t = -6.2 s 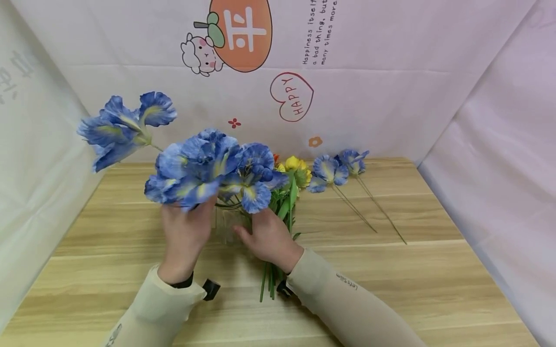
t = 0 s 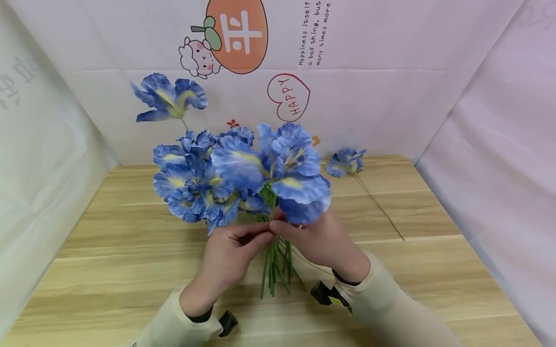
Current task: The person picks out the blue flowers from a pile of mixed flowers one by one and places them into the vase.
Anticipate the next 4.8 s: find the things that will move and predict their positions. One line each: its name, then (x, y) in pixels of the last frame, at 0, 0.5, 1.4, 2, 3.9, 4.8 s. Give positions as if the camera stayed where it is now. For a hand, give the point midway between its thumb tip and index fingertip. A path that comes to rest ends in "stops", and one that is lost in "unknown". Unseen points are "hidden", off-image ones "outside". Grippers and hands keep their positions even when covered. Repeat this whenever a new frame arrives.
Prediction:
blue iris flower: (276, 175) (230, 171) (148, 107) (174, 157) (210, 203) (179, 185)
left hand: (279, 230) (258, 230) (207, 170) (216, 170) (216, 217) (227, 204)
right hand: (277, 222) (274, 220) (243, 206) (235, 208) (234, 209) (264, 209)

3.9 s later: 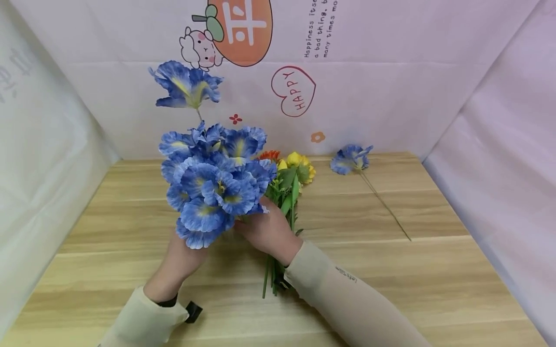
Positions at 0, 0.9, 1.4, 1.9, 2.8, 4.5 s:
blue iris flower: (211, 200) (180, 182) stops
blue iris flower: (354, 163) (354, 163) (354, 163) (354, 162) (369, 141) (289, 147)
left hand: (217, 215) (229, 201) (228, 196) (233, 196) (235, 199) (230, 236)
right hand: (236, 207) (266, 207) (338, 195) (386, 198) (375, 197) (276, 210)

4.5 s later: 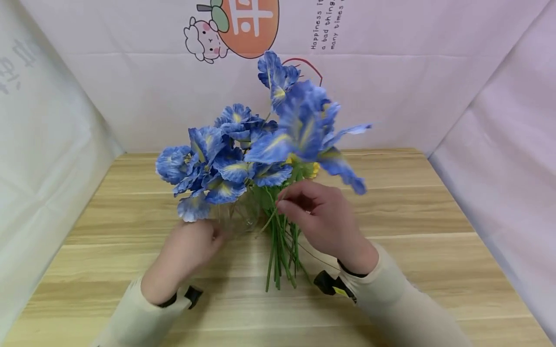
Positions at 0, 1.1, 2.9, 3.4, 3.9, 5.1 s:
blue iris flower: (306, 143) (133, 94) hidden (232, 179) (229, 177) (231, 181)
clear glass vase: (238, 214) (237, 209) (252, 210) hidden hidden (243, 221)
left hand: (236, 230) (223, 180) unknown
right hand: (285, 205) (257, 201) (253, 203) (251, 205) (255, 205) (326, 198)

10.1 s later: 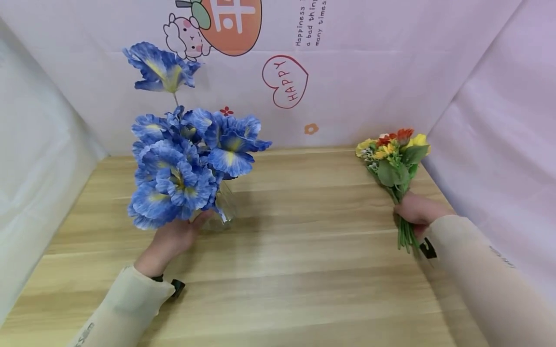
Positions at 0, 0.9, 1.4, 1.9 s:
bunch of yellow and orange flowers: (397, 177) (411, 180) (414, 182) hidden
right hand: (404, 211) (420, 219) (426, 219) unknown

